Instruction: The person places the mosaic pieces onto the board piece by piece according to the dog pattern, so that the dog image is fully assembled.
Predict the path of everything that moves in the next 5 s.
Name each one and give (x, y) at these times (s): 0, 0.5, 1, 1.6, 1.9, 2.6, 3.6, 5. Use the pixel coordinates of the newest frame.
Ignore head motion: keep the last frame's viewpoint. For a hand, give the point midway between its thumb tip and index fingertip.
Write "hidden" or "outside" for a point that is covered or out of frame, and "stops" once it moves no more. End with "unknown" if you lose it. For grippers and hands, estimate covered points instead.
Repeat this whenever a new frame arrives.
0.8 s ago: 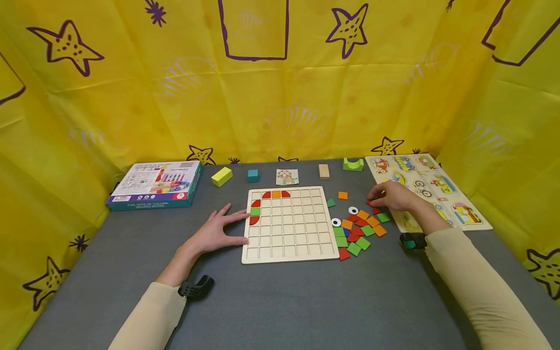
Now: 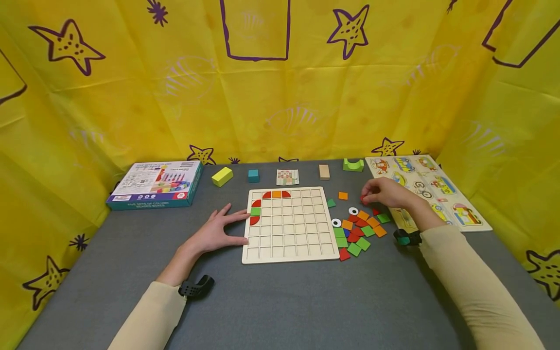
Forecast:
red quarter-circle tile: (364, 201) (352, 202) (346, 204) stops
round white eye tile: (353, 211) (353, 211) (353, 211) (353, 210) (354, 209) (315, 202) (281, 200) (265, 203)
right hand: (361, 199) (348, 199) (344, 201) (350, 213) (349, 211) (310, 203) (276, 200) (263, 201)

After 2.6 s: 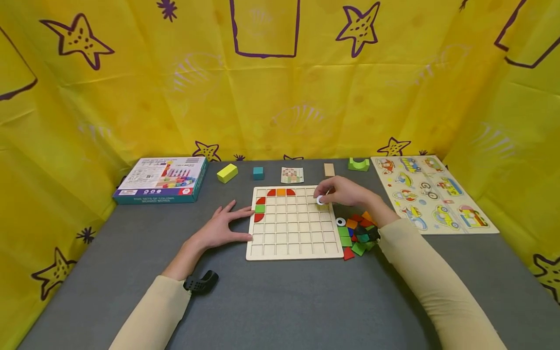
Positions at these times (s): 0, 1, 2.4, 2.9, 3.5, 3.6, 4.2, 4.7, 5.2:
round white eye tile: (320, 200) (286, 198) (270, 200) stops
round white eye tile: (340, 222) (340, 222) (340, 222) (340, 222) (340, 222) (339, 221) (339, 217) (318, 205) (298, 199)
right hand: (315, 201) (281, 198) (268, 199) (310, 200) (336, 218) (337, 221) (336, 217) (315, 204) (294, 199)

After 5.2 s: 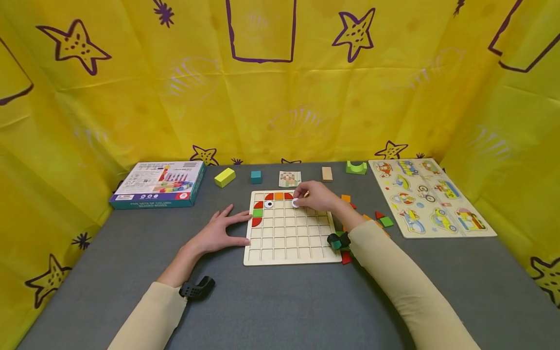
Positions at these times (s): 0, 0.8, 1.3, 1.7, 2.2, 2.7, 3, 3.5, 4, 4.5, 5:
small red triangle tile: (379, 215) (379, 215) (379, 215) (379, 215) (379, 215) (379, 215) (379, 215) (377, 212) (354, 207) (311, 206) (285, 203)
right hand: (292, 202) (287, 205) (291, 202) (315, 198) (338, 197) (363, 206) (376, 213) (375, 215) (352, 207) (309, 204) (282, 202)

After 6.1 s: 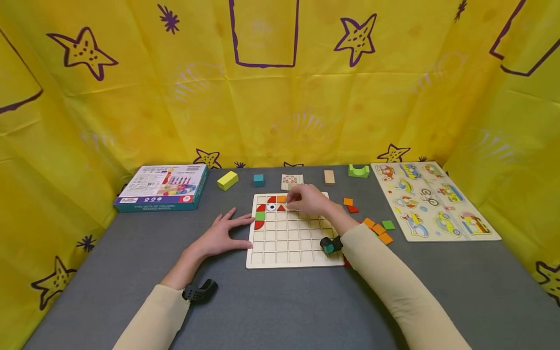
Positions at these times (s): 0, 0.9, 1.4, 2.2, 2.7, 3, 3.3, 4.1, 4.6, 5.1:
red quarter-circle tile: (353, 209) (353, 209) (350, 208) (338, 207) (303, 212) (294, 215) stops
right hand: (284, 207) (346, 208) (347, 211) (333, 208) (298, 210) (288, 213) (287, 215) (306, 209) (330, 215) (354, 221)

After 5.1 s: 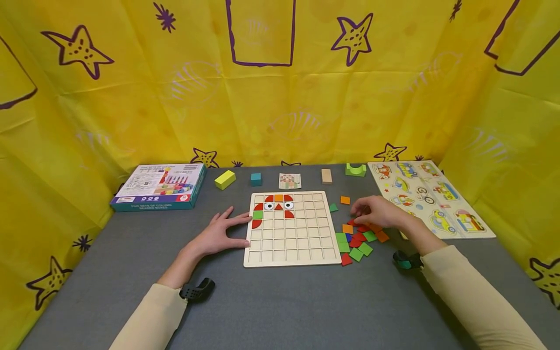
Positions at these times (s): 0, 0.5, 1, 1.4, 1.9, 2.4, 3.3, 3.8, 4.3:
red quarter-circle tile: (353, 223) (349, 221) (347, 219) (330, 218) (304, 221) (290, 223) stops
right hand: (351, 220) (350, 223) (348, 219) (328, 216) (299, 219) (287, 219) (285, 226) (290, 225) (294, 222)

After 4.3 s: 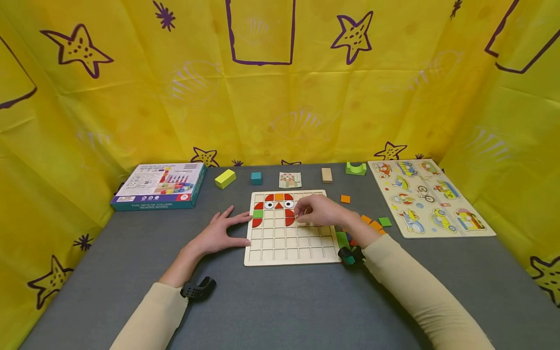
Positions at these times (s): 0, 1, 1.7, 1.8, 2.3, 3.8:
red quarter-circle tile: (362, 228) (362, 228) (361, 226) (361, 226) (346, 215) (280, 209)
right hand: (294, 221) (350, 217) (358, 228) (359, 229) (342, 216) (278, 209)

